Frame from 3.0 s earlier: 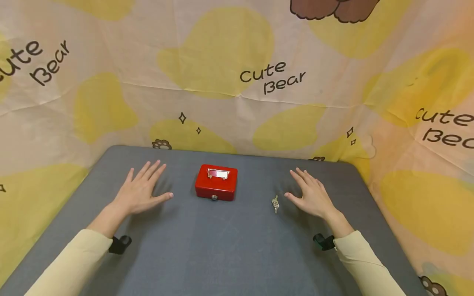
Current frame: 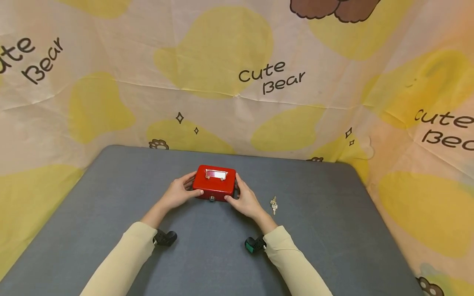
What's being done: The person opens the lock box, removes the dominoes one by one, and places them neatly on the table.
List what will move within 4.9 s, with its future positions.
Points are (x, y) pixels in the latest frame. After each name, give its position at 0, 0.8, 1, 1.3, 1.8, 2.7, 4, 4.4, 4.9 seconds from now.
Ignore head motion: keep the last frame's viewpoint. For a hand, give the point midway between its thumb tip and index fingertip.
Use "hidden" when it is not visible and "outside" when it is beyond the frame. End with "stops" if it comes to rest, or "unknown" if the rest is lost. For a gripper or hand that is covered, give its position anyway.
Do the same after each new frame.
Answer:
red metal lock box: (215, 183) (216, 184) (218, 185) (222, 187) (226, 188) stops
left hand: (197, 181) (199, 183) (201, 184) (204, 186) (210, 187) (211, 188) (212, 186) (211, 188) (211, 190)
right hand: (228, 185) (230, 186) (232, 187) (235, 188) (241, 189) (243, 187) stops

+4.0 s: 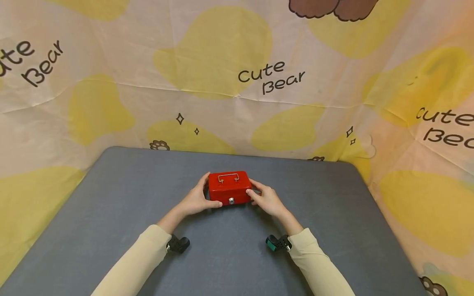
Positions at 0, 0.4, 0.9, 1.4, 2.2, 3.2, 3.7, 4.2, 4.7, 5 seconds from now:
right hand: (244, 185) (244, 185) (244, 185) (244, 186) (244, 184) (244, 184) (258, 181) (273, 183) (279, 193) (277, 199)

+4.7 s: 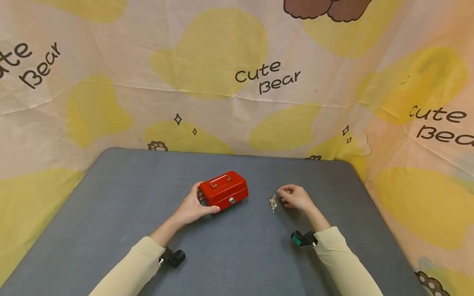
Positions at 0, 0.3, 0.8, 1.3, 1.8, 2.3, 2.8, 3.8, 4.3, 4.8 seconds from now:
small silver keys on a ring: (273, 203) (273, 203) (273, 203) (272, 203) (270, 201) (270, 200) (271, 199) (262, 196) (256, 195) (247, 196)
right hand: (276, 191) (275, 197) (273, 200) (271, 203) (268, 204) (269, 203) (269, 202) (261, 197) (255, 198) (247, 198)

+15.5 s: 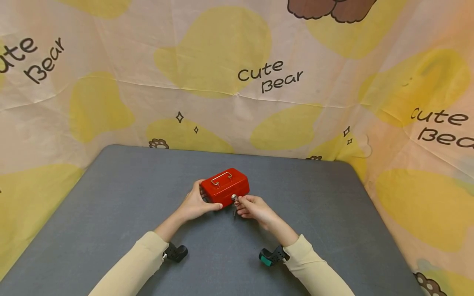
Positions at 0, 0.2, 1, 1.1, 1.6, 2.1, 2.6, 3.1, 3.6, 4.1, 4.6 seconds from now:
red metal lock box: (225, 187) (225, 186) (225, 188) (225, 188) (224, 188) (225, 187) (229, 189) (232, 193) (232, 196) stops
small silver keys on a ring: (236, 204) (237, 201) (237, 201) (237, 201) (237, 201) (237, 201) (240, 204) (240, 210) (235, 214) (232, 219) (230, 222)
right hand: (234, 202) (237, 200) (248, 184) (247, 183) (240, 180) (238, 180) (242, 182) (246, 189) (247, 194) (247, 199) (246, 203)

